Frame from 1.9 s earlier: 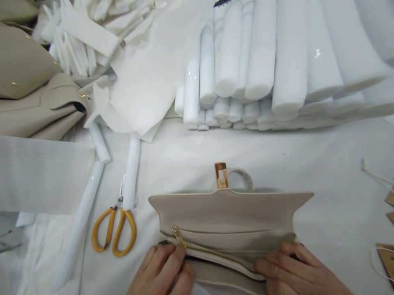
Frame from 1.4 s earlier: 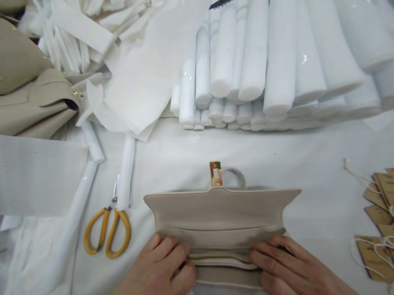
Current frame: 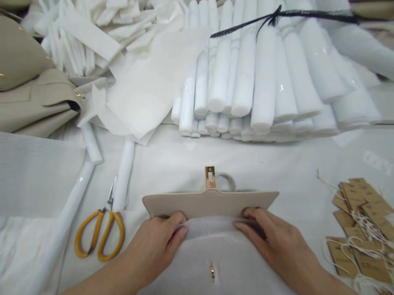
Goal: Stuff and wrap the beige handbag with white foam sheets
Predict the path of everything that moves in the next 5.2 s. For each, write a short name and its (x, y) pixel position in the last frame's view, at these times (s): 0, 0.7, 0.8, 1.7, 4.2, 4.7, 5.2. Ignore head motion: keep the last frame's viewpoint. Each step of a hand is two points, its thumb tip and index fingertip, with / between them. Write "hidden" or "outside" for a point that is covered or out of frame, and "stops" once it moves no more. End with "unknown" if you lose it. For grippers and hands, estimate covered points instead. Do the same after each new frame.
beige handbag with gold clasp: (211, 250) outside outside outside (187, 201) (187, 201) (195, 226)
thin white foam sheet: (212, 261) (212, 288) (212, 291) outside hidden hidden hidden
white foam tube: (124, 175) (124, 175) (124, 175) (124, 175) (124, 175) (102, 160) (223, 230)
left hand: (182, 227)/(180, 232) (188, 269)/(179, 243) (187, 266)/(179, 245) (190, 277)/(199, 244) unknown
right hand: (245, 222)/(243, 222) (224, 261)/(228, 242) (225, 262)/(230, 248) outside/(215, 281) unknown

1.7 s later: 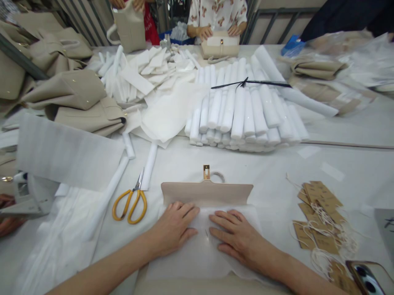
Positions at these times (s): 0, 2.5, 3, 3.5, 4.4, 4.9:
beige handbag with gold clasp: (207, 242) (194, 183) (194, 183) (199, 199) (209, 234) (210, 234)
white foam tube: (149, 166) (149, 166) (141, 154) (215, 187) (210, 210) (212, 213)

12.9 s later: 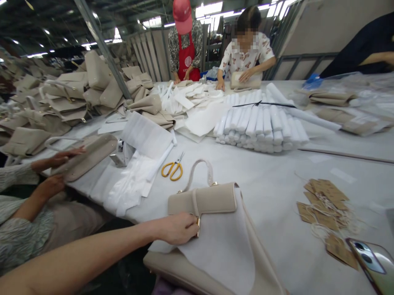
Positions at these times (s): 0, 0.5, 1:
thin white foam sheet: (219, 244) (219, 244) (215, 224)
left hand: (198, 227)/(194, 239) (188, 229)/(189, 233) (178, 211)/(178, 211)

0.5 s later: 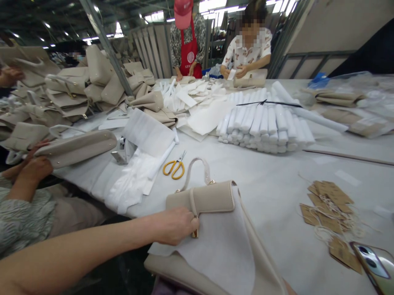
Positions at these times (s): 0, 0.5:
thin white foam sheet: (219, 244) (217, 225)
left hand: (190, 229)/(191, 233) (180, 211)/(181, 210)

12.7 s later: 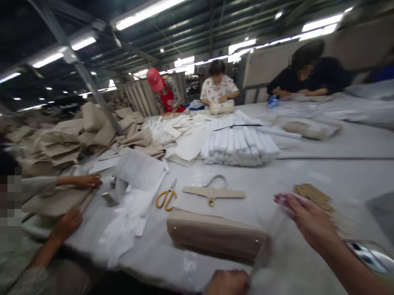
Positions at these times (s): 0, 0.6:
clear plastic strip: (268, 238) (270, 225)
right hand: (287, 197)/(276, 196) (275, 229)/(272, 235)

